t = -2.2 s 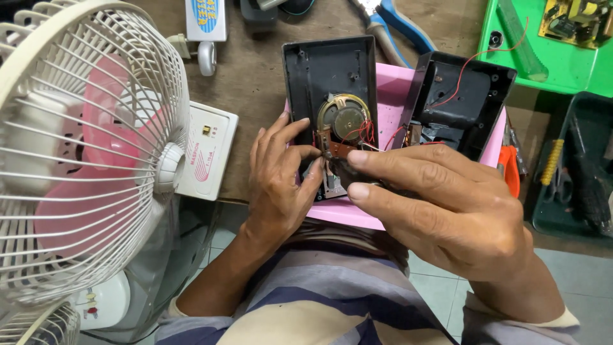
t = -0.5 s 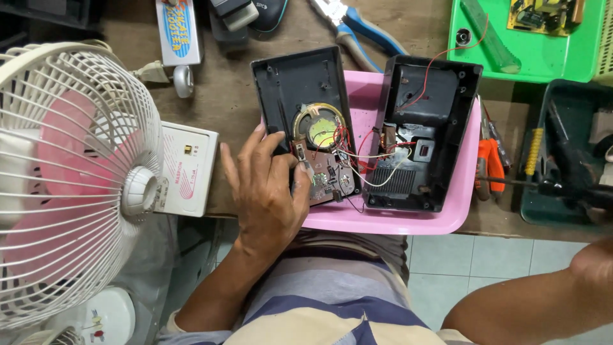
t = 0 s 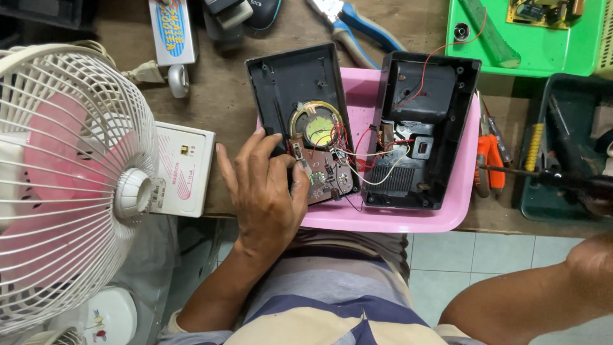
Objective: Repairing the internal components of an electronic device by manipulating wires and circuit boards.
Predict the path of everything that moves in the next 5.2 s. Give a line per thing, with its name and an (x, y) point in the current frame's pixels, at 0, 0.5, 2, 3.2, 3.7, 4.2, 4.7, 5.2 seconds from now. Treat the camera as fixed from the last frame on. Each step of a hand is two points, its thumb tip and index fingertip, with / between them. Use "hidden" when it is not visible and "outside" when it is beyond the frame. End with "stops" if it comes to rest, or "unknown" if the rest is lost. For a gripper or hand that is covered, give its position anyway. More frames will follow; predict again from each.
black-handled screwdriver: hidden (530, 214) (333, 178) (296, 182) (293, 174) hidden hidden hidden
black radio half with speaker and circuit board: (303, 123) (305, 122) (320, 124) stops

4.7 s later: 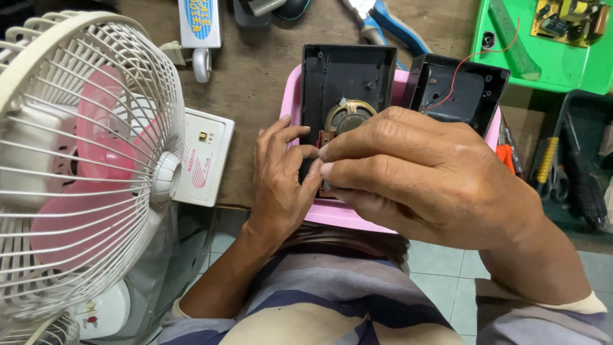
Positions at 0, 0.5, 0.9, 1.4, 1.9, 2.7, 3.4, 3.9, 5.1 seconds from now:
black-handled screwdriver: hidden hidden hidden hidden hidden hidden (458, 149) (485, 174) (482, 176)
left hand: (320, 159)/(317, 154) (319, 160)/(316, 154) (317, 161)/(314, 153) (317, 161)/(316, 154) (319, 162)/(316, 157) (318, 159)/(317, 155) (322, 158)/(317, 155) (322, 155)/(316, 156) (293, 149)/(289, 149)
right hand: (345, 195)/(332, 176) (350, 194)/(328, 177) (357, 191)/(333, 180) (345, 194)/(330, 174) (357, 180)/(339, 172) (375, 175)/(339, 161) (518, 165)/(547, 131) (552, 191)/(583, 164) (540, 191)/(573, 163)

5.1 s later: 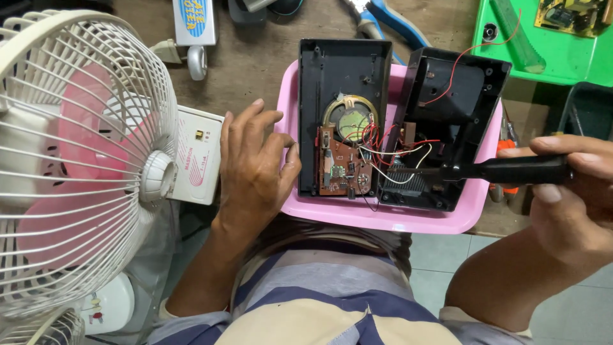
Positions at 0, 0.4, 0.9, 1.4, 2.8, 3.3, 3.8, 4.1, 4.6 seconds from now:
black-handled screwdriver: (484, 172) (485, 172) (483, 183) (484, 257) (418, 231) (407, 229) (391, 228) (398, 230) (400, 233)
left hand: (291, 146)/(287, 146) (285, 160)/(280, 163) (293, 164)/(289, 161) (343, 199)/(316, 169) (337, 197)/(323, 189) (336, 195)/(322, 181) (318, 167)/(304, 130) (315, 159)/(304, 115) (307, 163)/(306, 113)
right hand: (544, 186)/(578, 157) (552, 187)/(579, 160) (538, 204)/(572, 179) (552, 289)/(542, 275) (446, 257)/(469, 253) (427, 256)/(441, 249) (391, 264)/(401, 247) (396, 260)/(414, 251) (405, 264)/(420, 254)

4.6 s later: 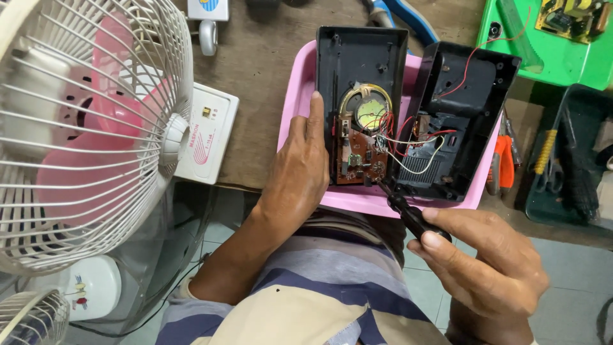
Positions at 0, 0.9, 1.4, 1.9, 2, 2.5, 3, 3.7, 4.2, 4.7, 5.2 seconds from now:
black-handled screwdriver: (410, 213) (417, 211) (414, 213) (416, 218) (420, 218) (420, 215) (420, 214) (428, 214) (427, 214) (412, 212) (405, 212)
left hand: (313, 148)/(317, 97) (318, 144)/(317, 97) (319, 143)/(316, 97) (321, 142)/(317, 96) (320, 142)/(316, 96) (319, 141)/(317, 97) (320, 143)/(317, 97) (321, 142)/(317, 97) (321, 144)/(318, 99) (384, 215)/(394, 174) (403, 214)/(400, 192)
right hand: (413, 244)/(430, 233) (417, 242)/(445, 234) (413, 249)/(439, 234) (417, 258)/(444, 248) (415, 253)/(445, 250) (426, 247)/(453, 238) (422, 247)/(452, 236) (433, 236)/(462, 239) (433, 239)/(483, 241) (428, 243)/(438, 231) (398, 231)/(434, 216)

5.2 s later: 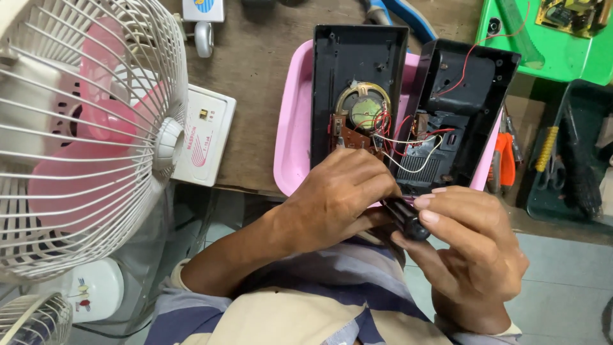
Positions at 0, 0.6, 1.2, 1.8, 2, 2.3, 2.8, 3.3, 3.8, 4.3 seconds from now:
black-handled screwdriver: (402, 214) (404, 216) (410, 200) (414, 198) (415, 199) (413, 200) (415, 201) (407, 203) (412, 200) (408, 198)
left hand: (400, 215)/(397, 194) (393, 225)/(411, 194) (402, 220)/(420, 184) (410, 218)/(425, 191) (408, 213)/(428, 187) (413, 221)/(421, 192) (413, 223)/(425, 193) (408, 222)/(416, 191) (411, 220)/(408, 183) (414, 235)/(413, 179)
right hand: (395, 233)/(431, 218) (399, 234)/(417, 212) (421, 226)/(444, 206) (417, 229)/(452, 197) (417, 222)/(455, 199) (413, 232)/(450, 202) (420, 224)/(453, 199) (414, 231)/(445, 197) (407, 224)/(448, 193) (409, 217)/(426, 193)

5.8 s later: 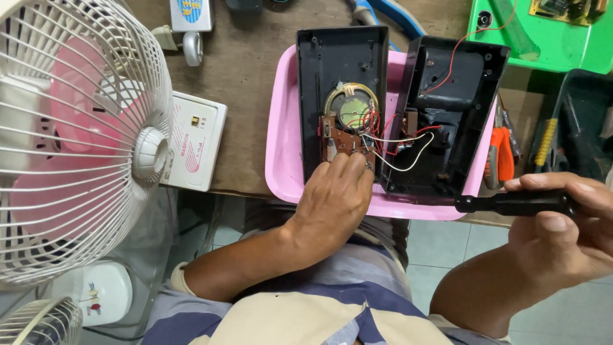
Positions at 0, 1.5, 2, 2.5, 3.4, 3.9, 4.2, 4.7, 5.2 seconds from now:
black-handled screwdriver: (493, 203) (564, 174) (594, 135) (557, 121) (539, 138) (532, 134) (529, 133) (525, 131) (521, 126)
left hand: (348, 173)/(358, 192) (349, 174)/(360, 192) (350, 172)/(362, 190) (354, 174)/(364, 190) (361, 169)/(364, 189) (374, 177)/(364, 191) (352, 186)/(357, 195) (349, 186)/(343, 189) (335, 149)/(327, 115)
right hand: (553, 213)/(573, 188) outside/(611, 166) outside (586, 142)/(606, 144) (551, 155)/(568, 155) (546, 153)/(552, 155) (542, 153)/(548, 154) (533, 151)/(539, 152) (519, 157)/(522, 145)

